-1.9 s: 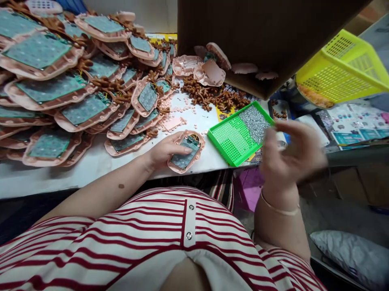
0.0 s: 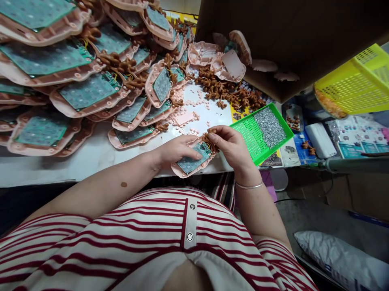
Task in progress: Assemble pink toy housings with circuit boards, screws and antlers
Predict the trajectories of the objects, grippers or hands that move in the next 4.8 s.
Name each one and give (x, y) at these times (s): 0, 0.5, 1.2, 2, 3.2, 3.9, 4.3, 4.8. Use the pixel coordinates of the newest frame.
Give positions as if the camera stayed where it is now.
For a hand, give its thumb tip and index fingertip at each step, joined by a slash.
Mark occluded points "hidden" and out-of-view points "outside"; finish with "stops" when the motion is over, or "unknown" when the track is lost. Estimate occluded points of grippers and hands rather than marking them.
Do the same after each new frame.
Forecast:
pink toy housing with fitted circuit board: (194, 158) (194, 156) (197, 143) hidden (113, 57) stops
pink toy housing shell: (241, 47) (241, 47) (241, 47) (241, 47) (248, 52) (241, 63) (233, 78) (178, 166)
green and brown circuit board: hidden hidden hidden hidden hidden hidden (227, 143) (207, 158)
brown toy antler: (205, 138) (205, 133) (203, 115) hidden hidden hidden hidden hidden
brown toy antler: hidden (215, 141) (217, 123) hidden hidden hidden hidden hidden
left hand: (204, 159)/(208, 151) (203, 156)/(207, 149) (208, 139)/(209, 135) unknown
right hand: (207, 134)/(209, 131) (215, 124)/(209, 126) (269, 76)/(272, 72) (263, 75)/(266, 71) (250, 76)/(251, 71) unknown

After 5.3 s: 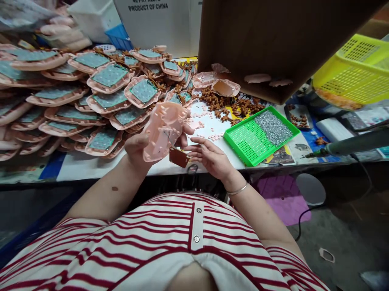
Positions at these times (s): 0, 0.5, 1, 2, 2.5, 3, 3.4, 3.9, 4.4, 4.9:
pink toy housing shell: (163, 132) (164, 125) (183, 146) (191, 153) (196, 162) (196, 158) (195, 155) (194, 168) (199, 174) (200, 173)
green and brown circuit board: (179, 158) (182, 156) (194, 153) (197, 180) (204, 174) (210, 168) (215, 164) (221, 173) (220, 142) (213, 144)
small round speaker: (192, 169) (196, 153) (211, 149) (209, 145) (208, 148) (205, 151) (197, 143) (203, 153) (206, 158) (206, 158)
left hand: (151, 134)/(184, 114) (149, 120)/(177, 105) (178, 148)/(196, 131) (185, 150)/(207, 145) (195, 159)/(213, 143) unknown
right hand: (198, 148)/(191, 141) (207, 148)/(193, 148) (208, 157)/(206, 152) (210, 150)/(209, 144) (211, 154)/(209, 147) (206, 158)/(204, 146) (206, 165)/(210, 136) (221, 181)/(212, 163) (219, 139)/(223, 154) (210, 144)/(212, 156)

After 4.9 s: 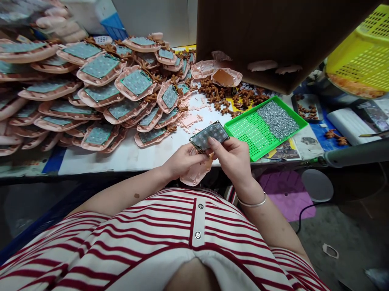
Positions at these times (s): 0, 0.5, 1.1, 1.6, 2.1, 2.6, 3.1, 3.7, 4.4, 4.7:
green and brown circuit board: (209, 137) (213, 139) (223, 147) (223, 147) (221, 145) (230, 144) (226, 143) (218, 146) (208, 159) (205, 162)
small round speaker: (203, 152) (205, 152) (202, 152) (205, 153) (205, 152) (209, 154) (210, 159) (207, 158) hidden hidden
left hand: (214, 156)/(210, 154) (211, 157)/(208, 154) (211, 156)/(209, 154) (214, 157)/(212, 158) (210, 154)/(210, 156) (212, 159)/(213, 157) (213, 166)/(212, 157) (211, 164)/(212, 163) (206, 157)/(212, 152) (207, 153)/(212, 149)
right hand: (206, 137)/(209, 150) (212, 140)/(214, 154) (226, 152)/(230, 137) (230, 145)/(231, 145) (226, 142)/(228, 144) (230, 137)/(235, 140) (225, 134)/(227, 136) (217, 146)/(215, 140) (217, 167)/(206, 160) (208, 173)/(199, 166)

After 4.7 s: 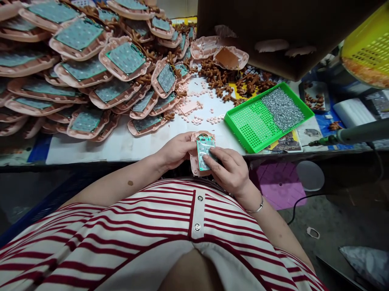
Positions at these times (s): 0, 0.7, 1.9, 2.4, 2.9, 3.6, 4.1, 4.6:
pink toy housing shell: (202, 154) (201, 153) (201, 151) (200, 148) (200, 148) (199, 146) (200, 146) (222, 148)
green and brown circuit board: (206, 153) (204, 151) (202, 150) (201, 148) (201, 148) (200, 145) (201, 145) (223, 148)
grey electric screwdriver: (363, 133) (363, 133) (363, 133) (363, 133) (363, 133) (363, 133) (363, 133) outside
left hand: (209, 143)/(213, 140) (200, 146)/(209, 137) (212, 146)/(213, 137) (210, 146)/(213, 137) (214, 143)/(212, 134) (213, 143)/(212, 137) (216, 144)/(213, 135) (236, 148)/(236, 141)
right hand: (209, 165)/(200, 157) (201, 169)/(198, 156) (192, 164)/(206, 132) (196, 161)/(206, 132) (194, 160)/(206, 131) (202, 156)/(204, 129) (202, 156)/(203, 130) outside/(381, 97)

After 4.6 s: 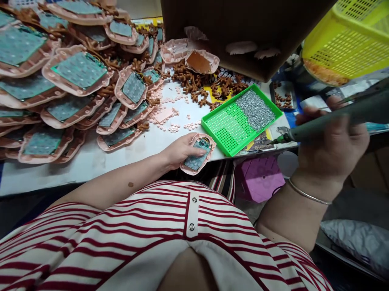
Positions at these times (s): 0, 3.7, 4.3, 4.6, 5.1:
grey electric screwdriver: (340, 119) hidden hidden (307, 117) (306, 121)

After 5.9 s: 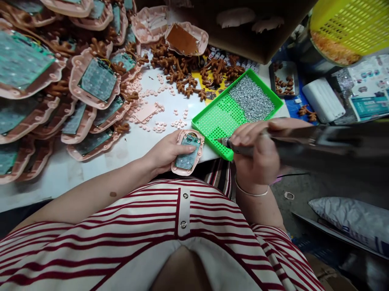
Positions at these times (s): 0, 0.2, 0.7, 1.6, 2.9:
pink toy housing shell: (187, 153) (186, 151) (183, 150) (182, 150) (155, 145)
green and brown circuit board: (188, 152) (186, 151) (184, 150) (183, 149) (156, 144)
grey electric screwdriver: (300, 173) hidden (263, 219) (254, 220) hidden
left hand: (200, 149)/(199, 139) (198, 148)/(197, 137) (196, 149)/(195, 136) (194, 148)/(194, 134) (163, 138)/(170, 128)

